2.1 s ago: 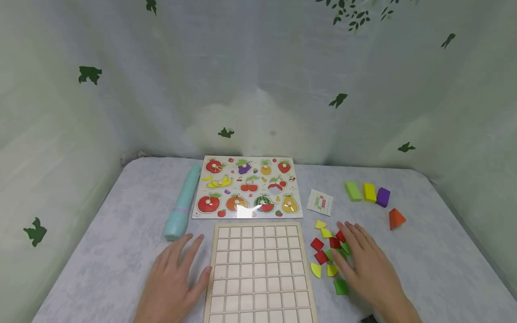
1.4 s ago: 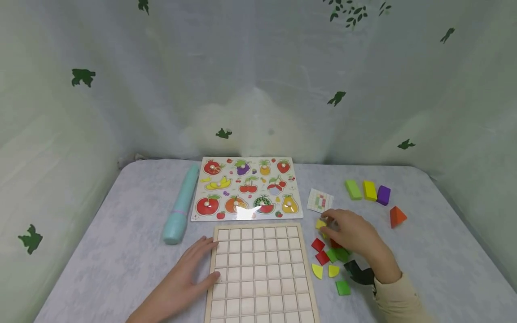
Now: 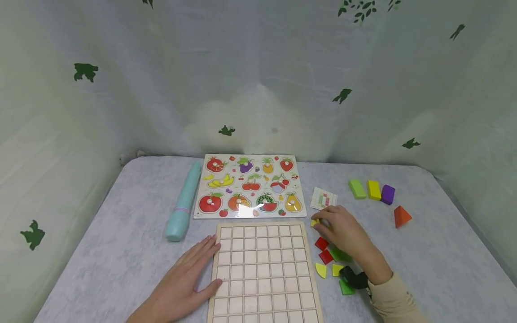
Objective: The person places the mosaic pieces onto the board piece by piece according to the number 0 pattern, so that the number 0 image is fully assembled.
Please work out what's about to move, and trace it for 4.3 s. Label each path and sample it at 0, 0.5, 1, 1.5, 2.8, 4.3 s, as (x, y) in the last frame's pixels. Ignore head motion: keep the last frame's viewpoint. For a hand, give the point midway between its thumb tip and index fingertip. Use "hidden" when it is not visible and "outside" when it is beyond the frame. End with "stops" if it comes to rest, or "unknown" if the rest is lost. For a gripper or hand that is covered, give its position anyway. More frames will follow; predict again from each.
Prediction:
yellow quarter-circle tile: (315, 223) (299, 222) (271, 229) (252, 240) (251, 244) (251, 244)
right hand: (306, 225) (290, 226) (262, 232) (243, 242) (263, 244) (311, 244)

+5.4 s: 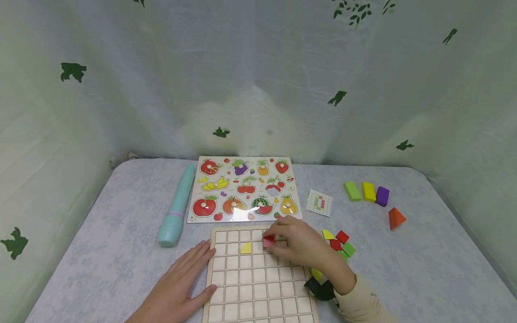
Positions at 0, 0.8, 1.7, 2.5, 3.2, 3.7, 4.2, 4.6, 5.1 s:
red square tile: (268, 242) (258, 247) stops
yellow quarter-circle tile: (327, 234) (327, 234) hidden (327, 234) (310, 233) (284, 239) (271, 246) stops
right hand: (258, 244) (247, 249) (291, 237) (315, 235) (299, 235) (274, 241) (260, 247) (259, 249) (277, 244)

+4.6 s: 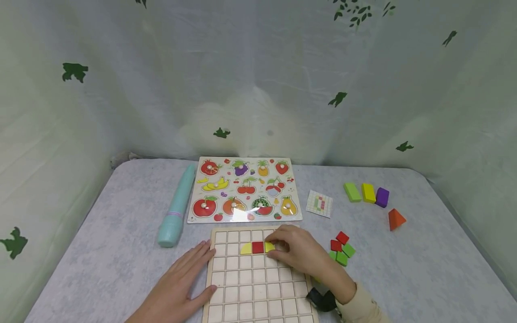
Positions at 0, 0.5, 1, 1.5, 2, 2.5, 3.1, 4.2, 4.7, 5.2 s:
red square tile: (343, 238) (343, 238) (343, 238) (342, 238) (343, 235) (319, 235) (283, 251) (271, 260) stops
right hand: (259, 249) (277, 244) (314, 236) (331, 237) (330, 236) (307, 237) (273, 252) (279, 256) (313, 248) (325, 248)

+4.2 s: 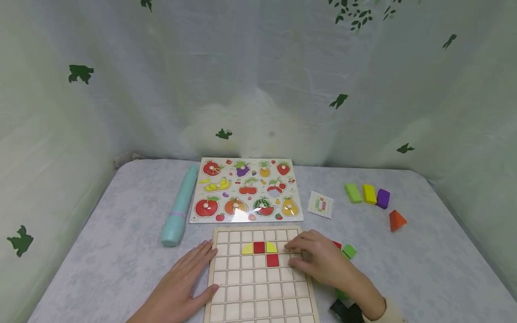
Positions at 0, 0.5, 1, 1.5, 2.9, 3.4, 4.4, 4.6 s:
red square tile: (337, 245) (337, 245) (338, 246) (326, 242) (274, 274) stops
right hand: (280, 256) (313, 248) (326, 249) (315, 245) (265, 276) (291, 267) (308, 266) (308, 265)

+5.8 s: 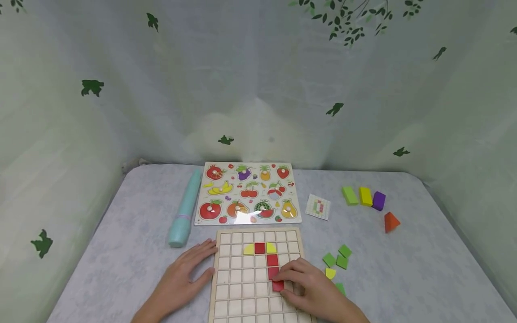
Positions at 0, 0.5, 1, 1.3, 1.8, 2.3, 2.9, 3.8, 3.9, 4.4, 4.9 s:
yellow quarter-circle tile: (330, 273) (330, 273) (330, 273) (330, 273) (331, 274) (332, 275) (327, 274) (278, 303) stops
right hand: (269, 287) (266, 294) (266, 295) (269, 291) (299, 275) (314, 276) (313, 277) (267, 306) stops

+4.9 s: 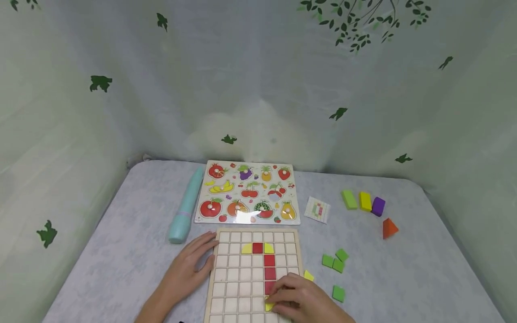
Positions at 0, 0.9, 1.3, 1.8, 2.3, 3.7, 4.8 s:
green square tile: (328, 261) (328, 261) (330, 265) (319, 267) (287, 286) (258, 315) (257, 313)
right hand: (262, 307) (312, 263) (316, 263) (305, 264) (274, 283) (247, 311) (252, 304)

